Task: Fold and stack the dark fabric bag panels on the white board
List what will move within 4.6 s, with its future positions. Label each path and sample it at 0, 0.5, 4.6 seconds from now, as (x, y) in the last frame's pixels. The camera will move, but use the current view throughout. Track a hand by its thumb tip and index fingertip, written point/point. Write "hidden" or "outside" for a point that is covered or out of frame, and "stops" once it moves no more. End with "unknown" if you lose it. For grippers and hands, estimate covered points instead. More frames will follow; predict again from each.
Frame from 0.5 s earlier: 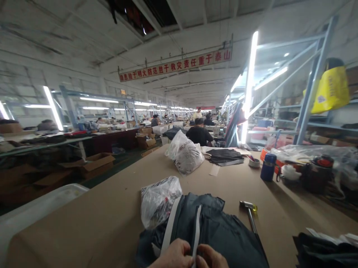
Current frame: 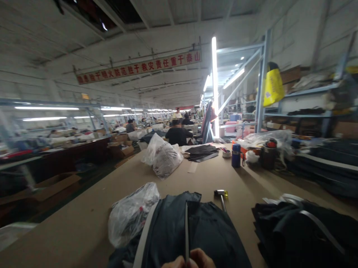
dark fabric bag panel: (210, 239) (218, 256) (302, 266)
dark fabric bag panel: (163, 229) (163, 229) (185, 239)

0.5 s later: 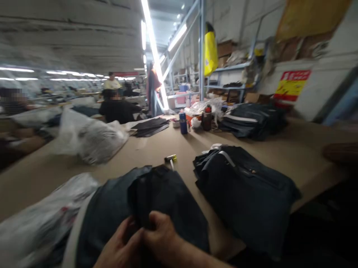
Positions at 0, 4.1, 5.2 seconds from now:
dark fabric bag panel: (169, 207) (214, 186) (214, 186)
dark fabric bag panel: (103, 212) (137, 211) (178, 202)
left hand: (149, 228)/(148, 218) (64, 251)/(69, 242) (139, 212)/(140, 211)
right hand: (140, 236)/(142, 235) (167, 234)/(154, 218) (188, 240)/(168, 227)

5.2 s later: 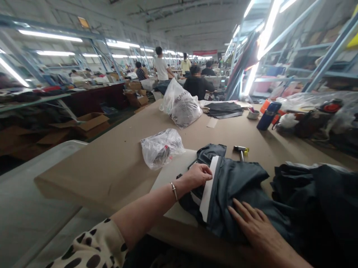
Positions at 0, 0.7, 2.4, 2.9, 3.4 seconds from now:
dark fabric bag panel: (242, 192) (243, 190) (271, 175) (254, 186) (236, 198)
left hand: (212, 178)/(211, 177) (206, 174)/(207, 177) (248, 203)/(252, 191) unknown
right hand: (246, 232)/(229, 206) (215, 192)/(212, 190) unknown

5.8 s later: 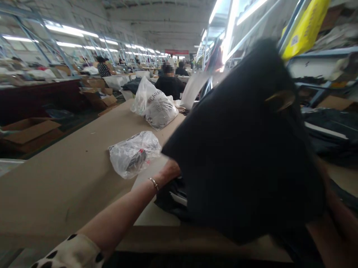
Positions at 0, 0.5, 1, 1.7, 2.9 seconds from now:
dark fabric bag panel: (249, 153) (216, 170) (260, 188) (308, 209) (292, 194)
dark fabric bag panel: (175, 201) (175, 201) (175, 201) (175, 201) (203, 176)
right hand: (258, 163)/(247, 170) (234, 164)/(244, 168) unknown

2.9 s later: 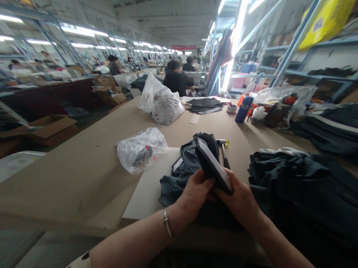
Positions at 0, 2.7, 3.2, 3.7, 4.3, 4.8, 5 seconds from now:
dark fabric bag panel: (210, 175) (222, 244) (235, 200) (280, 194) (350, 232) (328, 213) (315, 203)
left hand: (218, 179)/(216, 173) (209, 154)/(204, 159) unknown
right hand: (219, 186)/(220, 169) (231, 208)/(231, 214) (240, 160)/(228, 168) (327, 150)/(311, 159) (321, 183)/(324, 166) unknown

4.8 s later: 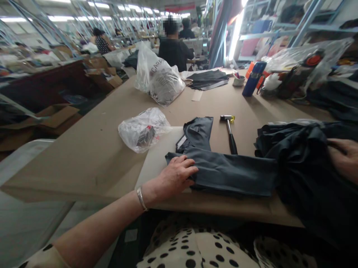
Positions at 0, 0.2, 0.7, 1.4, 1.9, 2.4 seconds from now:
dark fabric bag panel: (345, 176) (335, 165) stops
dark fabric bag panel: (227, 173) (227, 173) (227, 173) (230, 153) (230, 153) (227, 156)
left hand: (192, 182)/(197, 173) (195, 174)/(195, 175) (201, 176)/(201, 176) (197, 179)/(202, 173) (197, 173)/(198, 172) (207, 163)/(202, 159)

